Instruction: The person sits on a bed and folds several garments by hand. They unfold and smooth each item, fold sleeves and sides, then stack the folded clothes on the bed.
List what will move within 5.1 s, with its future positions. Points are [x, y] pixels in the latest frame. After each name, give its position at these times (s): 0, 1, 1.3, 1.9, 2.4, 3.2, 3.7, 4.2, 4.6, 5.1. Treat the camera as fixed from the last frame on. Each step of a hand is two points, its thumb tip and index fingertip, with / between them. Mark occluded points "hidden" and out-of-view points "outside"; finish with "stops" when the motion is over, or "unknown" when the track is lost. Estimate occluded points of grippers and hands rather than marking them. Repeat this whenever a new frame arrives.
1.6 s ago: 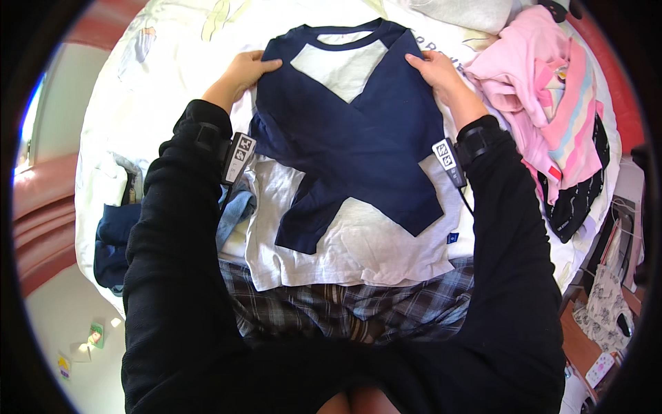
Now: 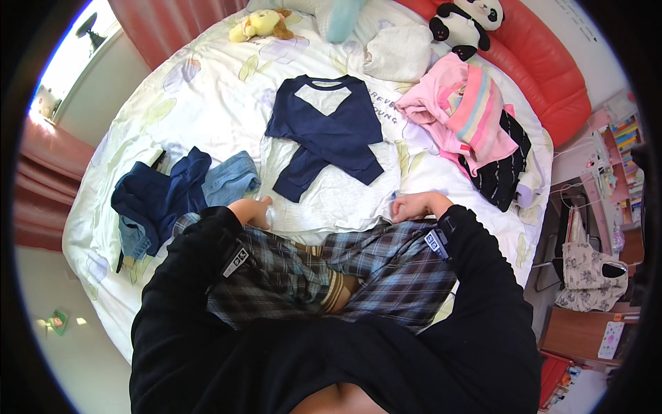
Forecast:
white shirt with navy sleeves: [329, 155] [329, 156] [327, 158] [327, 158] [327, 147] [328, 148] [327, 136] stops
left hand: [267, 230]/[269, 203] [247, 211]/[253, 196] [230, 211]/[230, 206] [240, 131]/[239, 135] [258, 101]/[254, 107] [265, 113]/[253, 120] [261, 148]/[261, 155] [260, 159]/[252, 170] [259, 156]/[253, 148] [315, 165]/[309, 138]
right hand: [393, 223]/[394, 219] [418, 213]/[413, 202] [434, 218]/[431, 211] [425, 153]/[423, 153] [405, 118]/[403, 118] [401, 130]/[402, 137] [390, 161]/[396, 163] [393, 167]/[395, 168] [392, 167]/[403, 159] [322, 161]/[334, 142]

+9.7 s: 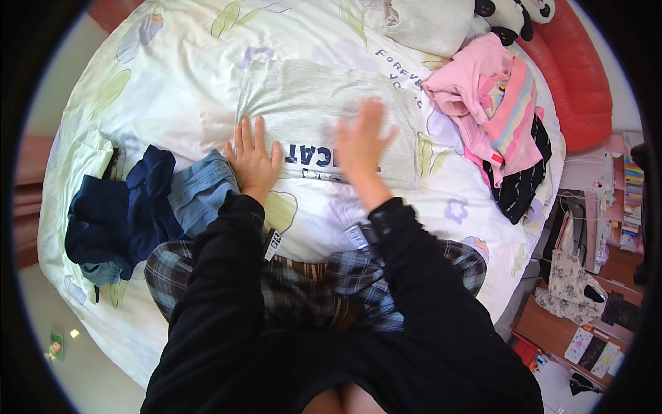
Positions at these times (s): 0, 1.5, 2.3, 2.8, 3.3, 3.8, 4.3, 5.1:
white shirt with navy sleeves: [326, 119] [326, 119] [326, 119] [326, 119] [313, 121] [319, 113] [314, 114] [326, 102]
right hand: [341, 127]/[364, 105] [372, 118]/[381, 96] [381, 117]/[394, 97] [346, 97]/[354, 71] [255, 99]/[259, 71] [271, 62]/[277, 47] [267, 69]/[276, 61] [264, 100]/[276, 71]

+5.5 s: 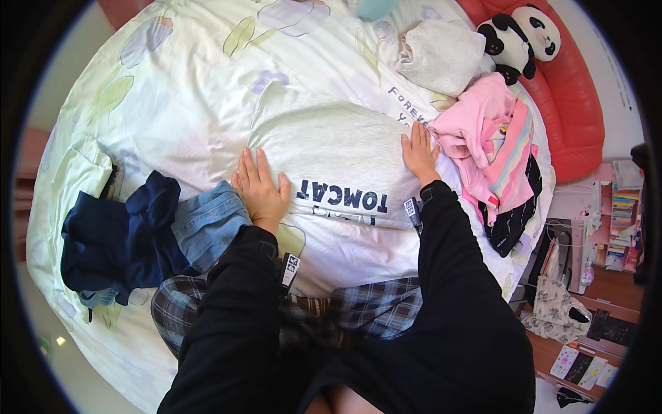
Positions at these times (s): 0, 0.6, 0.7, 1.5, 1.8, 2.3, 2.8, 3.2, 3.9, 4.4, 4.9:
white shirt with navy sleeves: [336, 157] [336, 157] [336, 157] [336, 157] [340, 153] [374, 151] [345, 185] [347, 192] [326, 185] [354, 194] [326, 185]
right hand: [402, 136]/[417, 122] [384, 141]/[401, 127] [371, 139]/[393, 125] [389, 210]/[411, 177] [389, 220]/[381, 187] [471, 187]/[469, 175] [424, 168]/[430, 169] [401, 203]/[402, 196] [352, 178]/[362, 147] [403, 206]/[401, 190] [347, 185]/[343, 156]

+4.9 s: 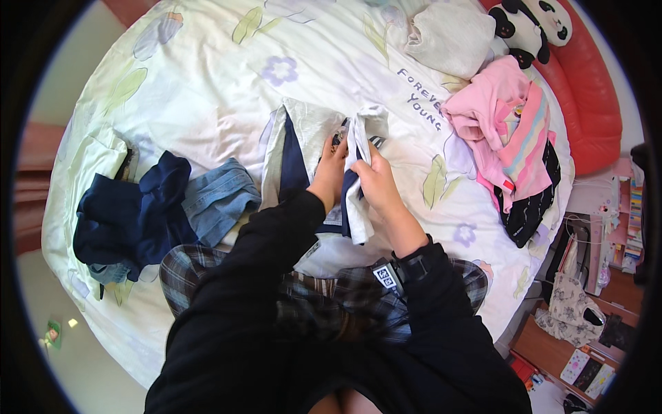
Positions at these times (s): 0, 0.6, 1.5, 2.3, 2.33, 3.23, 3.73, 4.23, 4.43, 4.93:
white shirt with navy sleeves: [336, 166] [311, 163] [345, 154] [349, 177] [349, 177] [357, 170] [340, 188] [339, 184] [345, 184] [364, 202]
navy top with denim sleeves: [140, 215] [140, 215] [140, 215] [140, 215] [140, 215] [140, 215] [140, 215] [140, 215] [140, 215] [135, 198]
left hand: [351, 184]/[355, 158] [317, 245]/[306, 238] [302, 157]/[291, 142] [286, 173]/[271, 162] [286, 171]/[273, 161] [380, 253]/[379, 252] [281, 196]/[288, 191] [288, 198]/[280, 200] [277, 186]/[262, 177] [167, 205]/[152, 188]
right hand: [354, 163]/[350, 135] [281, 153]/[301, 129] [403, 147]/[394, 140] [407, 178]/[401, 155] [412, 183]/[402, 161] [391, 200]/[369, 199] [345, 278]/[342, 269] [382, 148]/[391, 145] [394, 166]/[397, 161] [408, 190]/[411, 174]

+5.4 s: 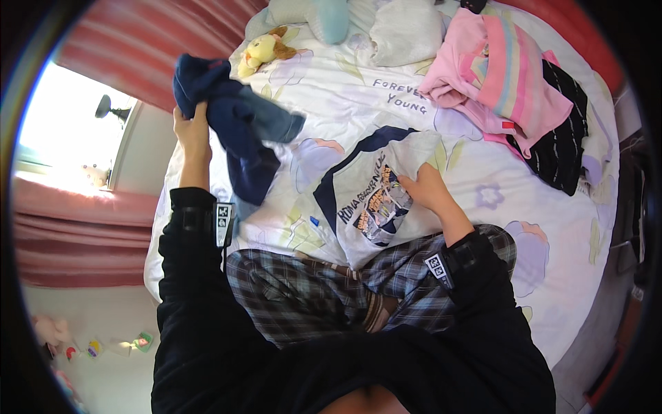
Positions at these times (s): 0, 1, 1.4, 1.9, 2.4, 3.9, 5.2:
white shirt with navy sleeves: [372, 195] [379, 198] [383, 197] [357, 213] [345, 228] [185, 246] [185, 244]
navy top with denim sleeves: [233, 119] [329, 117] stops
left hand: [203, 99]/[192, 97] [353, 235]/[352, 237] [360, 243]/[362, 239] [322, 258]/[322, 246] [284, 280]/[277, 243] [186, 288]/[180, 289] [211, 288]/[216, 284]
right hand: [401, 180]/[411, 171] [434, 158]/[456, 144] [431, 159]/[451, 143] [409, 192]/[414, 184] [439, 166]/[429, 150] [197, 200]/[201, 190] [392, 158]/[394, 149]

